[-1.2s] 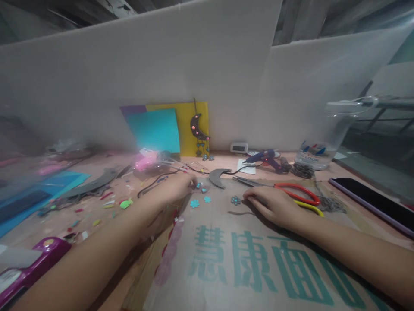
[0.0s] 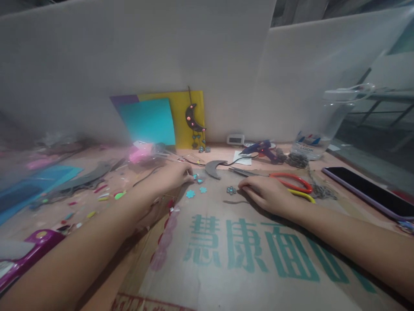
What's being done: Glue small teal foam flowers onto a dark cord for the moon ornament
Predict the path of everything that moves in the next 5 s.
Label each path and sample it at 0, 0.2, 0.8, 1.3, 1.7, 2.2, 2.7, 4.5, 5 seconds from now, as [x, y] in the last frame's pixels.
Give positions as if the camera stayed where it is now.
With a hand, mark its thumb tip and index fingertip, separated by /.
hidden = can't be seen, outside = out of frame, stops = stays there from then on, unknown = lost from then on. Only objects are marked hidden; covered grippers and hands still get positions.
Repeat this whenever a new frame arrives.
left hand: [193, 178]/[192, 177] [198, 179]/[199, 176] [198, 181]/[192, 185] [227, 193]/[231, 185] [232, 193]/[233, 190] [232, 190]/[240, 184] [230, 193]/[237, 186] unknown
right hand: [245, 188]/[240, 188] [245, 188]/[240, 188] [245, 184]/[240, 184] [245, 184]/[239, 183] [243, 185]/[237, 183] [242, 187]/[236, 185] [243, 187]/[236, 185] [239, 193]/[228, 188] [238, 194]/[229, 188]

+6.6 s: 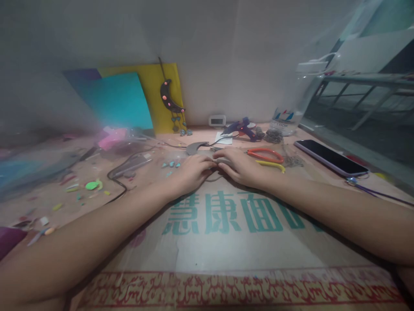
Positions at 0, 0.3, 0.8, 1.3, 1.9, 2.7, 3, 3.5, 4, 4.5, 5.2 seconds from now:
left hand: [212, 171]/[218, 168] [211, 171]/[218, 168] [214, 168]/[220, 160] [216, 172]/[230, 160] [218, 173]/[227, 158] [213, 167]/[211, 166] stops
right hand: [219, 164]/[213, 158] [219, 165]/[213, 159] [219, 165]/[213, 158] [218, 168]/[214, 166] [219, 168]/[214, 168] [221, 158]/[217, 160] [218, 163]/[217, 163] [220, 161]/[220, 163] [222, 157]/[221, 160] [218, 165]/[216, 165] [219, 166]/[217, 165]

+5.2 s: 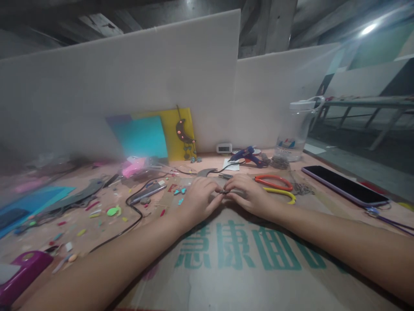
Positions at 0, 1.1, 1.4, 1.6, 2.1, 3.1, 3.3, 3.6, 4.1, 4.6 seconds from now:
gray foam crescent moon: [204, 173] [204, 173] [204, 173] [204, 173] [204, 173] [204, 173] [202, 178] [201, 175] [181, 134] [182, 134]
left hand: [223, 195]/[221, 194] [223, 196]/[221, 193] [222, 196]/[221, 194] [223, 196]/[221, 194] [223, 197]/[221, 196] [206, 170]/[198, 166] [208, 178]/[201, 170] [206, 177]/[198, 176] [177, 131]/[178, 132] [178, 131]/[177, 132]

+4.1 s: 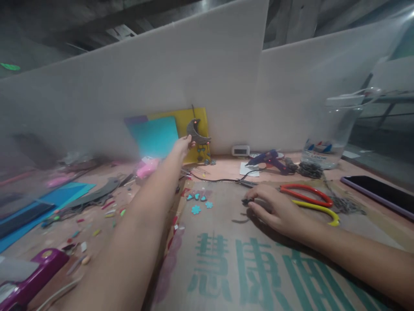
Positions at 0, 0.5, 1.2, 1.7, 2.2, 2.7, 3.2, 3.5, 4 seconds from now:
teal and gray foam flower: [246, 202] [245, 203] [244, 204] [243, 205] [241, 205] [243, 210] [245, 203] [244, 203] [246, 206]
gray foam crescent moon: [195, 135] [196, 135] [196, 134] [194, 132] [222, 188] stops
left hand: [190, 132]/[191, 133] [191, 132]/[190, 132] [191, 130]/[190, 131] [191, 132]/[191, 132] [220, 180]/[217, 176] [243, 219]/[245, 216] [243, 204]/[241, 210] stops
right hand: [251, 203]/[249, 202] [251, 203]/[248, 203] [251, 206]/[248, 205] [250, 207]/[246, 206] [249, 209]/[246, 208] [250, 212]/[247, 211] [249, 202]/[247, 207] [248, 203]/[247, 204] [249, 198]/[249, 205]

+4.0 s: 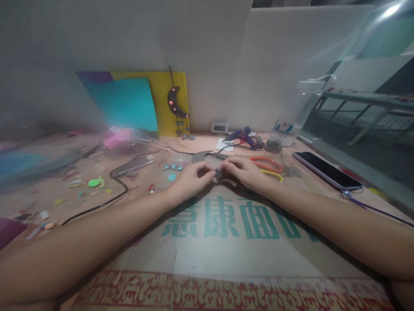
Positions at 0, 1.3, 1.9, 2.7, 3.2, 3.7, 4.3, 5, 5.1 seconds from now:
teal and gray foam flower: [218, 174] [217, 168] [217, 168] [220, 188] stops
lavender pen: [136, 165] [136, 165] [136, 165] [136, 165] [143, 146] [149, 128] [276, 156] [267, 164] [262, 159]
red and yellow scissors: [257, 165] [257, 165] [257, 165] [257, 165] [254, 165] [251, 166] [229, 160] stops
left hand: [216, 172]/[214, 176] [213, 167]/[214, 174] [215, 170]/[212, 176] [217, 181]/[218, 177] unknown
right hand: [221, 165]/[220, 172] [222, 166]/[221, 168] [224, 162]/[222, 167] [241, 147]/[245, 152] unknown

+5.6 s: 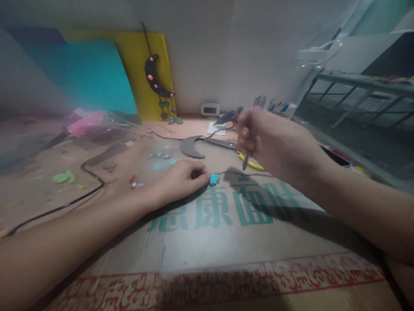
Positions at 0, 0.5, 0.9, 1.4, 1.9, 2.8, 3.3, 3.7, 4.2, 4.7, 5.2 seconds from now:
lavender pen: [254, 131] [297, 117] [294, 119] [295, 120] [266, 150] [259, 163] [254, 171] [254, 171] [242, 176] [241, 185] [256, 172]
left hand: [210, 176]/[204, 185] [211, 176]/[205, 184] [211, 177]/[205, 185] [212, 177]/[204, 185] [210, 177]/[203, 184] [207, 182]/[213, 168] [212, 182]/[213, 172] [212, 186]/[214, 178] [212, 181]/[210, 182] [212, 180]/[210, 185] [208, 178]/[204, 185]
right hand: [250, 103]/[244, 125] [314, 66]/[314, 119] [338, 29]/[313, 121] [318, 55]/[304, 124] [267, 93]/[260, 139] [225, 155]/[230, 159] [225, 158]/[222, 159] [224, 160]/[223, 161] [219, 176]/[215, 166] [214, 182]/[215, 170] [219, 171]/[231, 172]

